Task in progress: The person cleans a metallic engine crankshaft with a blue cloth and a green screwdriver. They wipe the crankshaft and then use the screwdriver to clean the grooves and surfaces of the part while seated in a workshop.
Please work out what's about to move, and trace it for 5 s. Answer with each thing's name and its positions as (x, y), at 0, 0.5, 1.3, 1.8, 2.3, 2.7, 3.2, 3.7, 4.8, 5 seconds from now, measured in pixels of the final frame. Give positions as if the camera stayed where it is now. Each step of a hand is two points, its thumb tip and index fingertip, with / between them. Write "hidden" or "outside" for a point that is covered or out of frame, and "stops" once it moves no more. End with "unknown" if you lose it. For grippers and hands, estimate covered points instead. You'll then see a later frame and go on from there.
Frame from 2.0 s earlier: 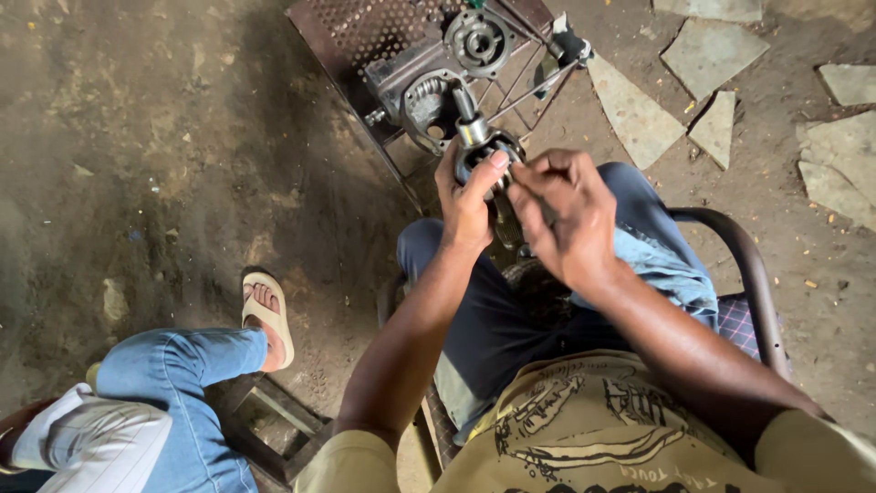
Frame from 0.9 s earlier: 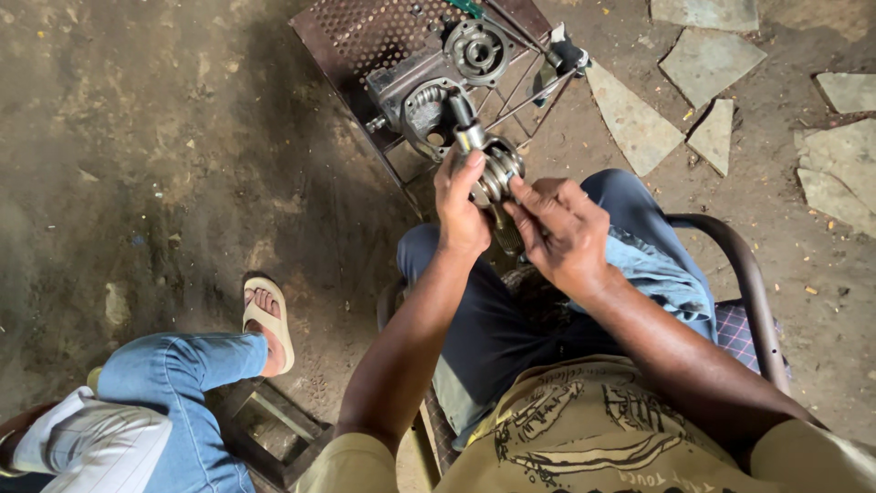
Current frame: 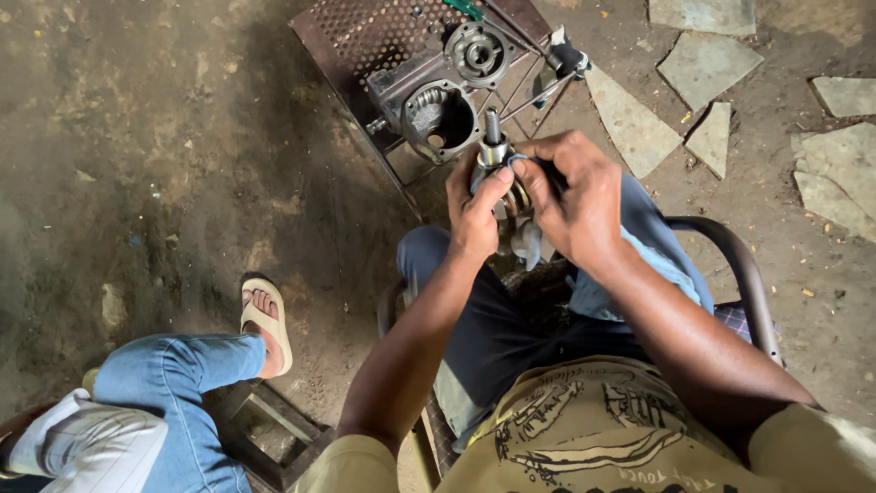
steel crankshaft with grooved roller: (501, 185) (483, 172) (489, 180) (488, 175) (492, 186) (488, 180) stops
small blue wiping cloth: (527, 219) (508, 201) (506, 166) (510, 205) (510, 174) (507, 193) (502, 199) (497, 204) (507, 196) (507, 191)
left hand: (503, 173)/(504, 155) (464, 164)/(473, 140) (492, 171)/(492, 150) (466, 166)/(477, 138) (485, 172)/(491, 147) (473, 166)/(481, 147) (475, 166)/(480, 149) (467, 166)/(471, 145) (484, 166)/(484, 151) (486, 168)/(484, 151)
right hand: (519, 166)/(526, 154) (513, 207)/(517, 196) (509, 162)/(514, 150) (513, 202)/(517, 192) (516, 161)/(524, 153) (520, 200)/(520, 185) (499, 197)/(504, 180) (504, 203)/(503, 190) (514, 204)/(511, 184) (518, 198)/(516, 179)

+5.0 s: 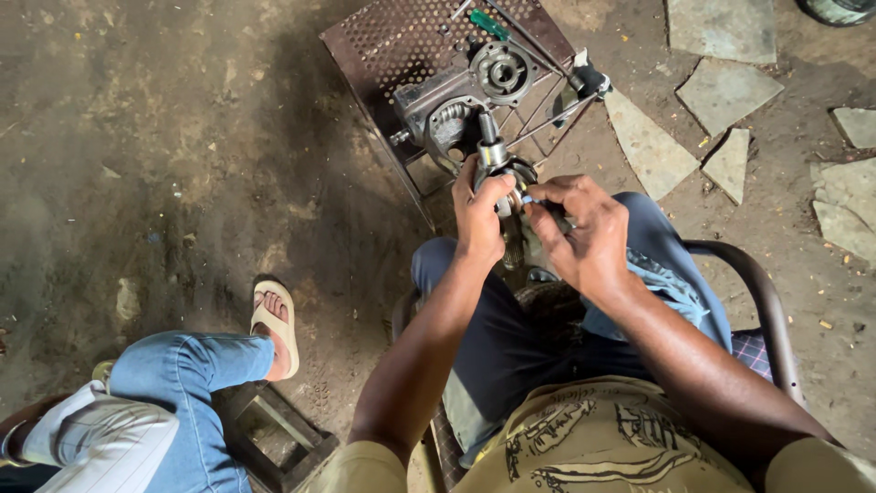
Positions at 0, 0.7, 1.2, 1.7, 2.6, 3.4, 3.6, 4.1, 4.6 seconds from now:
left hand: (506, 179)/(504, 163) (488, 175)/(496, 158) (495, 175)/(497, 157) (499, 177)/(499, 158) (502, 178)/(499, 156) (492, 175)/(496, 157) stops

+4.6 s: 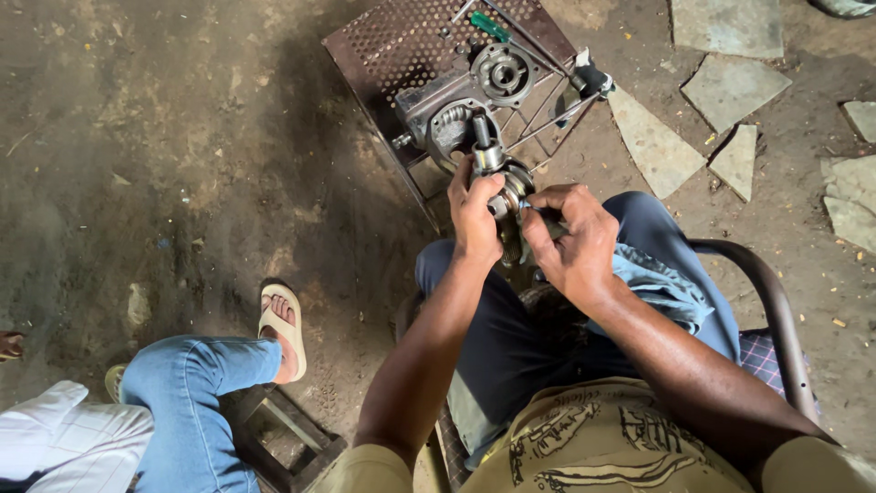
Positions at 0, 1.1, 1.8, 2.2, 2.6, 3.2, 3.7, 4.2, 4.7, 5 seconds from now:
small blue wiping cloth: (526, 207) (517, 211) (544, 210) (542, 213) (544, 202) (543, 202) (527, 195) (512, 189) (540, 236) (517, 214)
left hand: (495, 177)/(497, 160) (485, 171)/(488, 157) (488, 173)/(494, 162) (485, 175)/(488, 159) (497, 179)/(496, 163) (489, 176)/(489, 161) (488, 179)/(491, 164) (491, 183)/(493, 162) (475, 174)/(479, 162) (479, 174)/(483, 161)
right hand: (528, 213)/(538, 200) (521, 217)/(527, 208) (523, 200)/(532, 190) (521, 204)/(528, 194) (523, 194)/(531, 182) (521, 194)/(530, 185) (524, 219)/(521, 198) (523, 197)/(523, 182) (555, 212)/(547, 201) (505, 205)/(516, 188)

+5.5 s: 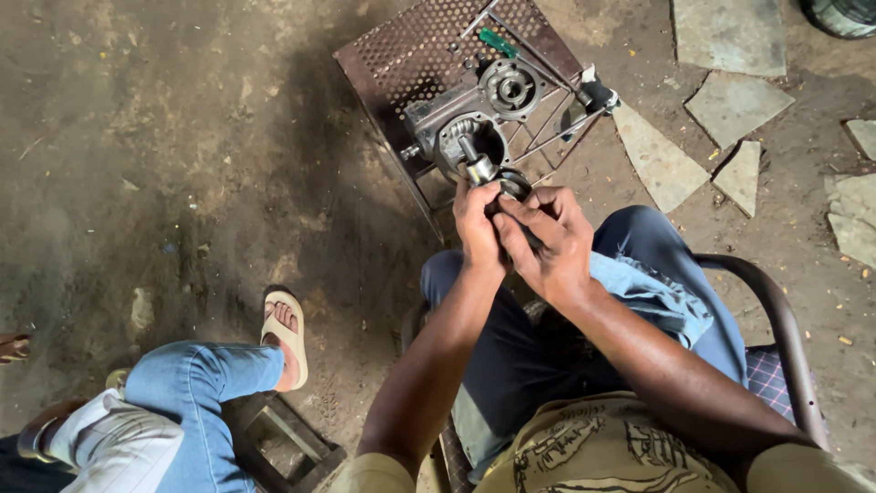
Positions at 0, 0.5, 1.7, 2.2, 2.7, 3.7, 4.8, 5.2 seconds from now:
small blue wiping cloth: (527, 230) (529, 218) (519, 235) (520, 236) (515, 230) (526, 237) (528, 241) (527, 249)
right hand: (502, 219)/(510, 200) (506, 218)/(520, 203) (514, 221)/(527, 189) (511, 226)/(525, 191) (508, 236)/(521, 221) (508, 223)/(509, 206) (514, 215)/(526, 181) (519, 224)/(528, 182)

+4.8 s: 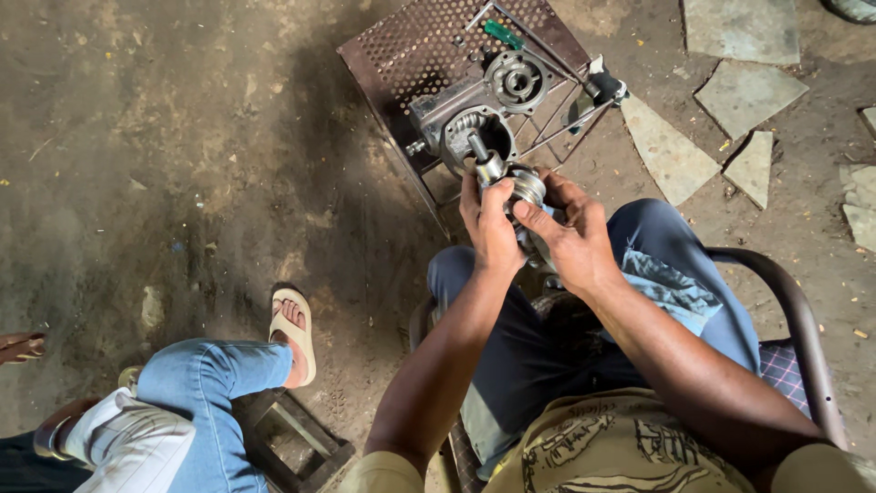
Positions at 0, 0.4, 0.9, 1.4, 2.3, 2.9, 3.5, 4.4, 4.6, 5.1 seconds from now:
small blue wiping cloth: (534, 236) (533, 243) (537, 226) (556, 239) (541, 238) (541, 236) (546, 236) (541, 241) (546, 234) (547, 217)
left hand: (500, 182)/(498, 164) (497, 181)/(499, 169) (485, 179)/(492, 171) (480, 179)/(484, 171) (490, 179)/(492, 168) (491, 181)/(496, 170) (505, 172)/(503, 163) (503, 175)/(505, 172) (515, 184)/(504, 173) (500, 178)/(491, 164)
right hand: (519, 210)/(532, 175) (525, 218)/(534, 176) (517, 222)/(547, 203) (568, 206)/(570, 197) (523, 217)/(529, 204) (517, 218)/(524, 205) (522, 214)/(530, 205) (524, 226)/(531, 212) (523, 225)/(530, 212) (520, 206)/(530, 204)

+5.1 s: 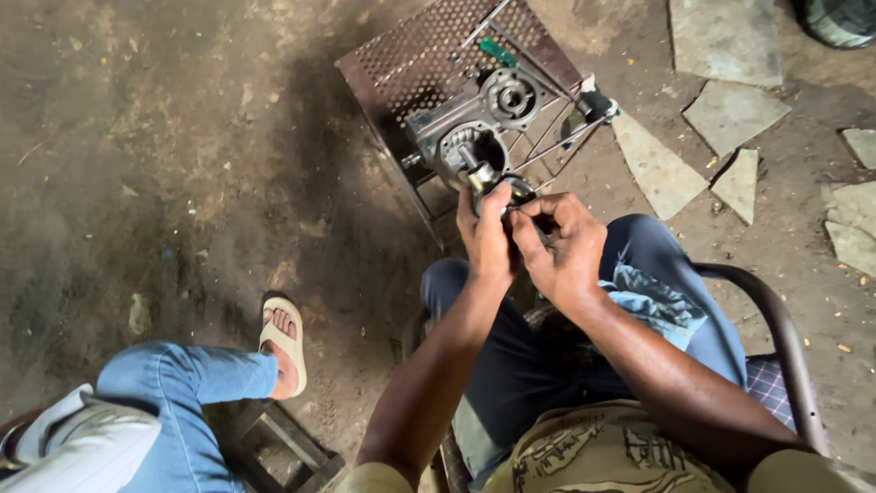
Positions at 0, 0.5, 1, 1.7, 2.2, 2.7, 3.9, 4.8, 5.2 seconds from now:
steel crankshaft with grooved roller: (504, 200) (507, 203) (508, 207) (511, 208) (505, 207) (498, 209) (503, 210) (517, 221) (517, 220)
small blue wiping cloth: (545, 227) (549, 237) (568, 246) (541, 192) (547, 205) (541, 203) (545, 242) (562, 259) (561, 249)
left hand: (500, 188)/(491, 175) (486, 187)/(493, 174) (495, 193)/(500, 176) (498, 205)/(512, 177) (487, 201)/(508, 174) (479, 194)/(503, 179) (487, 195)/(511, 178) (521, 213)/(517, 178) (524, 212)/(517, 181)
right hand: (518, 216)/(529, 214) (520, 233)/(528, 231) (567, 209)/(574, 207) (534, 233)/(525, 203) (535, 252)/(527, 217) (536, 252)/(526, 218) (535, 241)/(535, 219) (549, 206)/(561, 207) (558, 228)/(552, 203)

